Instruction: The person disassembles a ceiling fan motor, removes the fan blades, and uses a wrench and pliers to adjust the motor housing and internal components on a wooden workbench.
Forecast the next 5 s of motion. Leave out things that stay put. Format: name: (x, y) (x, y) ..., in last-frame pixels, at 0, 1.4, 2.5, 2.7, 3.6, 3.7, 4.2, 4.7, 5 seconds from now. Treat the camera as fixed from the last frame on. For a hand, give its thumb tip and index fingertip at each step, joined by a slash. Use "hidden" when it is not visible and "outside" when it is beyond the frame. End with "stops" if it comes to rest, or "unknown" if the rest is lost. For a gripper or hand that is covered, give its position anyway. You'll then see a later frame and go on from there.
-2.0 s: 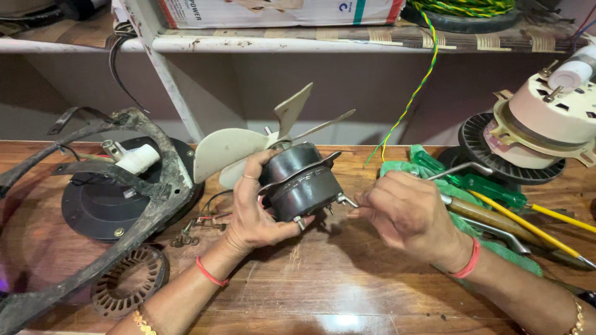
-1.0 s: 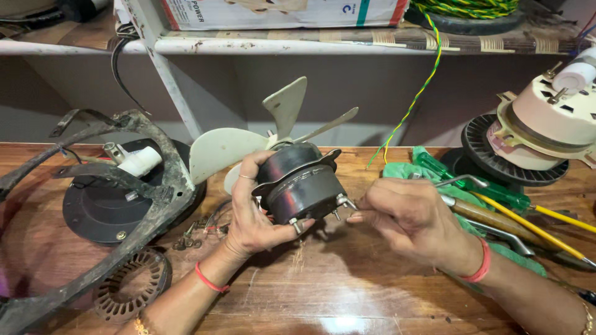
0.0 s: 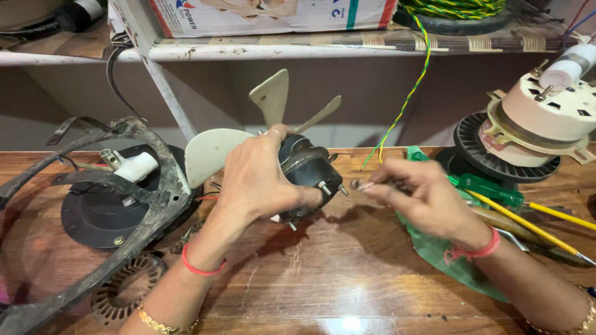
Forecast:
black fan motor with white blades: (303, 169) (317, 175) (321, 184) (323, 184) (318, 188) (320, 188) (320, 166) stops
thin offset ring wrench: (410, 189) (394, 215) (432, 196) (433, 198) (430, 216) (430, 216) (430, 216) (430, 216) (412, 221)
left hand: (317, 194)/(293, 148) (338, 210)/(300, 147) (339, 220)/(311, 151) (341, 223)/(311, 154) (312, 225)/(309, 157) (311, 225)/(311, 155) (312, 200)/(315, 128) (324, 199)/(309, 138) (325, 198)/(311, 127)
right hand: (371, 194)/(375, 194) (356, 224)/(367, 217) (392, 201)/(390, 193) (377, 214)/(384, 194) (346, 216)/(338, 162) (349, 217)/(346, 162) (334, 198)/(347, 151) (335, 201)/(348, 150) (376, 224)/(384, 182)

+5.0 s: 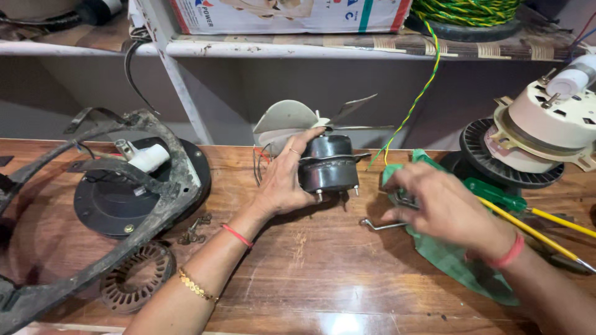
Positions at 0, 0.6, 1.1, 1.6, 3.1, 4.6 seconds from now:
black fan motor with white blades: (327, 161) (326, 158) (324, 156) (324, 155) (314, 145) (310, 139)
thin offset ring wrench: (414, 221) (447, 192) (420, 193) (429, 191) (420, 168) (382, 171)
left hand: (330, 196)/(320, 127) (331, 193)/(312, 131) (330, 191)/(310, 132) (327, 190)/(308, 133) (318, 181)/(300, 124) (300, 173)/(294, 129)
right hand: (379, 223)/(388, 183) (413, 206)/(398, 195) (389, 207)/(392, 200) (382, 203)/(385, 202) (375, 184)/(374, 177) (348, 160)/(365, 165)

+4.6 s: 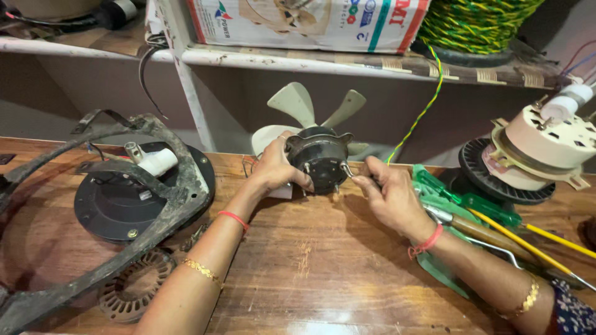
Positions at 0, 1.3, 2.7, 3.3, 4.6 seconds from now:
thin offset ring wrench: (391, 191) (421, 171) (422, 168) (421, 150) (421, 182)
right hand: (356, 179)/(372, 184) (361, 196)/(375, 187) (397, 189)/(389, 179) (388, 183)/(384, 172) (391, 197)/(392, 190)

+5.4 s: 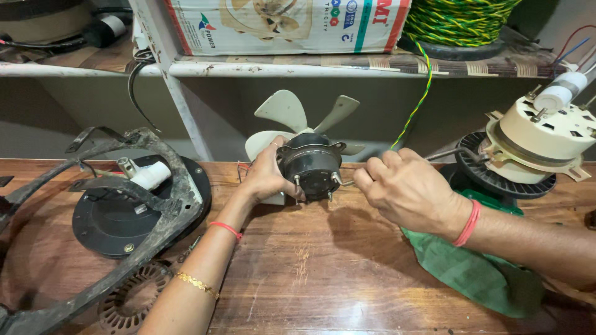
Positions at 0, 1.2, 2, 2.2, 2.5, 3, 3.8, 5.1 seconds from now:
thin offset ring wrench: (408, 166) (367, 176) (367, 167) (364, 187) (356, 216) (359, 221) (368, 191) (379, 233)
right hand: (378, 192)/(373, 179) (332, 192)/(340, 182) (337, 190)/(335, 182) (327, 188)/(336, 183) (322, 198)/(333, 198) (326, 216)/(333, 215) (337, 199)/(342, 191) (350, 233)/(357, 228)

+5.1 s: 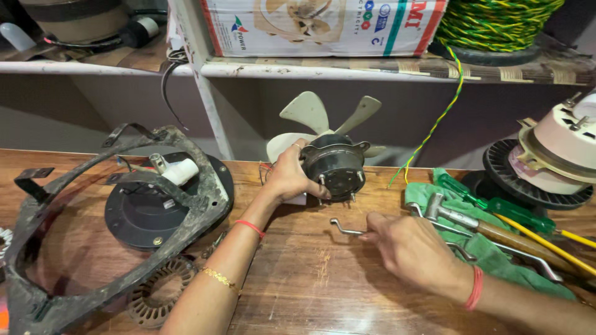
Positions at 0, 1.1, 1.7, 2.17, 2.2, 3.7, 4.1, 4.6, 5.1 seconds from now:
left hand: (325, 196)/(315, 149) (328, 196)/(317, 149) (337, 197)/(309, 140) (336, 185)/(317, 186) (336, 184)/(317, 187) (344, 180)/(317, 146) (344, 183)/(329, 127) (339, 174)/(318, 134) (338, 174)/(319, 135)
right hand: (372, 238)/(379, 233) (359, 184)/(367, 182) (356, 180)/(369, 185) (357, 182)/(367, 185) (357, 182)/(368, 185) (357, 182)/(367, 184) (354, 181)/(374, 180) (445, 220)/(454, 207) (421, 232)/(424, 220)

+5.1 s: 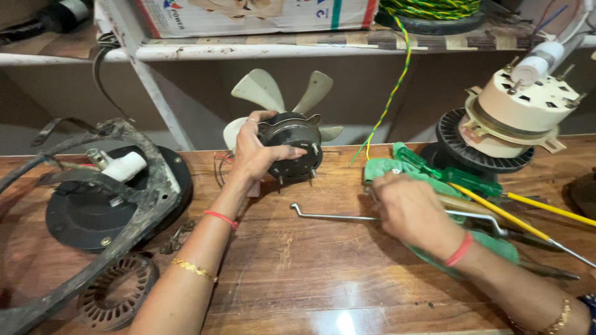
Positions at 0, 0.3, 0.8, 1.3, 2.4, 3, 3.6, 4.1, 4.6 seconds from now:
large offset ring wrench: (442, 211) (404, 208) (387, 210) stops
metal pliers with dark handles: (531, 256) (531, 256) (531, 256) (531, 256) (480, 246) (485, 244) (366, 212) (382, 225) (395, 197)
green cloth: (447, 228) (447, 228) (447, 228) (447, 228) (412, 230) (406, 231) stops
right hand: (380, 205)/(382, 193) (349, 220)/(353, 205) (368, 220)/(379, 206) (429, 246)/(445, 237) (460, 255)/(464, 233) (482, 268)/(478, 240) (375, 223)/(373, 208) (400, 256)/(415, 226) (422, 236)/(412, 214)

